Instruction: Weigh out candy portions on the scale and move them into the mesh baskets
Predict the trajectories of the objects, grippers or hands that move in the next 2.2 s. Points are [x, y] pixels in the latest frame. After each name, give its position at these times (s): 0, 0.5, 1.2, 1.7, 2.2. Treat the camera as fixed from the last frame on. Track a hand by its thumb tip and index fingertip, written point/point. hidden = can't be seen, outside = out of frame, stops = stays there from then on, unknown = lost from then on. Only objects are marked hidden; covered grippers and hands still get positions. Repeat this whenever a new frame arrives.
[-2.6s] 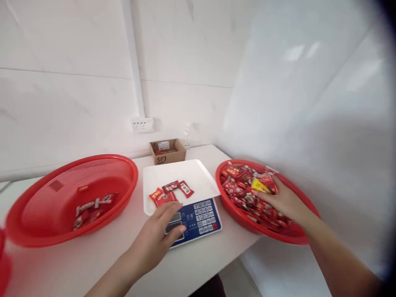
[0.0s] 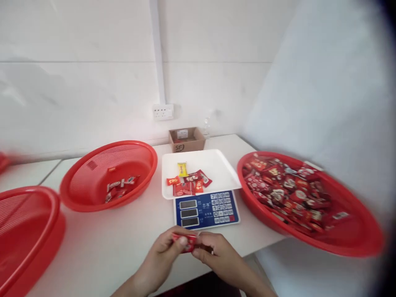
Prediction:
red snack packets: [186, 242] [172, 242] [151, 243] [133, 258] [142, 253]
small orange-red wrapped candy: hidden hidden [229, 178] [183, 181] hidden
right hand: [192, 251]/[187, 252] [301, 205]/[294, 199] [243, 172]/[242, 172] [174, 186]/[177, 170] [169, 201]/[167, 181]

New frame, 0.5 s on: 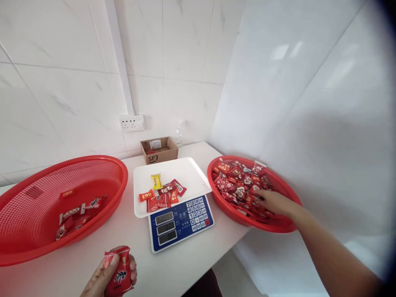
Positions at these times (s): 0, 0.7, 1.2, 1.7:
red snack packets: [144, 271] [117, 281] outside outside
small orange-red wrapped candy: hidden [199, 185] [156, 195] hidden
right hand: [256, 198]/[251, 194] [210, 178]/[209, 178] [147, 203]/[150, 184] [139, 222]/[137, 198]

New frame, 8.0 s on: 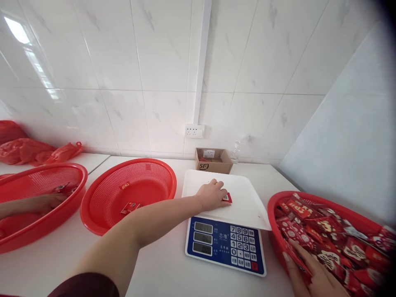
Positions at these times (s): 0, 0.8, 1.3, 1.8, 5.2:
red snack packets: [298, 257] [299, 261] [236, 210] [193, 188] [193, 188]
handful of red wrapped candies: [225, 197] [148, 195] [144, 199] stops
left hand: [232, 204]/[225, 196] [168, 182]/[163, 180] [140, 223]/[156, 210] [149, 219]/[154, 211] [184, 240]/[191, 239]
right hand: [287, 258]/[292, 243] [285, 257]/[292, 240] [225, 214]/[230, 215] [270, 222]/[270, 207] [351, 219]/[346, 212]

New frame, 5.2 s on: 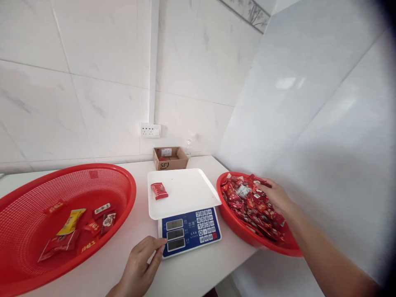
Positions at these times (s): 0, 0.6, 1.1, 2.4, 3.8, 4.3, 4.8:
bunch of red wrapped candies: [260, 183] [176, 194] [179, 193] [176, 201] stops
left hand: [162, 248]/[169, 244] [159, 245]/[166, 242] [162, 249]/[169, 245] [165, 225]/[169, 215] [136, 256]/[140, 241] [139, 257]/[143, 243] [141, 258]/[144, 244]
right hand: [256, 182]/[253, 179] [177, 195]/[165, 189] [175, 193]/[168, 184] [179, 176]/[180, 170] [245, 214]/[242, 202] [248, 208]/[248, 197] [259, 216]/[254, 203]

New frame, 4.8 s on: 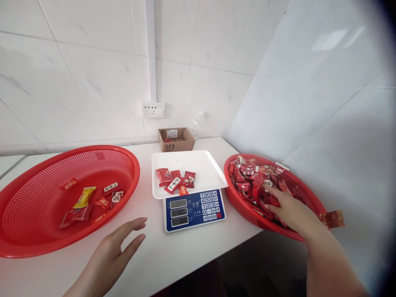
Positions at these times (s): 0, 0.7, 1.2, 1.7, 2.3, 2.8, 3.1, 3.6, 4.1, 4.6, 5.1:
red mesh basket: [65, 198] [65, 198] [65, 198] [65, 198] [65, 198] [65, 198] [65, 198] [65, 198] [65, 198] [73, 198] [72, 201]
dark red wrapped candy: hidden hidden [287, 178] [180, 172] [174, 175] stops
left hand: [143, 234]/[147, 220] [145, 236]/[150, 222] [145, 237]/[149, 224] [141, 244]/[148, 230] [134, 248]/[142, 234] [122, 245]/[130, 230] [107, 236]/[113, 222] [104, 232]/[109, 219] [104, 231]/[110, 217] [96, 237]/[99, 222] [91, 242]/[95, 225]
right hand: [267, 199]/[264, 186] [263, 199]/[268, 200] [289, 181]/[285, 186] [186, 173]/[179, 172] [226, 192]/[224, 189] [207, 197]/[206, 190] [204, 199]/[204, 191] stops

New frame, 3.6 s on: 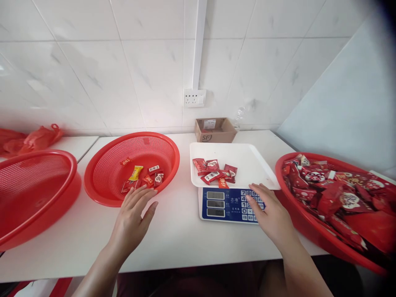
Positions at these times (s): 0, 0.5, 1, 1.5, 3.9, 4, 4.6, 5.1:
red mesh basket: [132, 168] [132, 168] [134, 170] [133, 172] [79, 253] [61, 260] [29, 203] [29, 203]
red mesh basket: [32, 195] [32, 195] [32, 195] [32, 195] [52, 162] [115, 152] [149, 157] [149, 157]
left hand: [154, 202]/[157, 193] [154, 202]/[157, 192] [148, 205]/[149, 193] [145, 208]/[147, 196] [77, 190]/[80, 176] [88, 188]/[104, 172] [157, 180]/[161, 169] [202, 179]/[202, 161]
right hand: [248, 196]/[247, 187] [248, 195]/[247, 187] [248, 196]/[246, 187] [248, 196]/[246, 188] [256, 199]/[255, 187] [257, 199]/[255, 188] [230, 189]/[229, 175] [219, 178]/[215, 165]

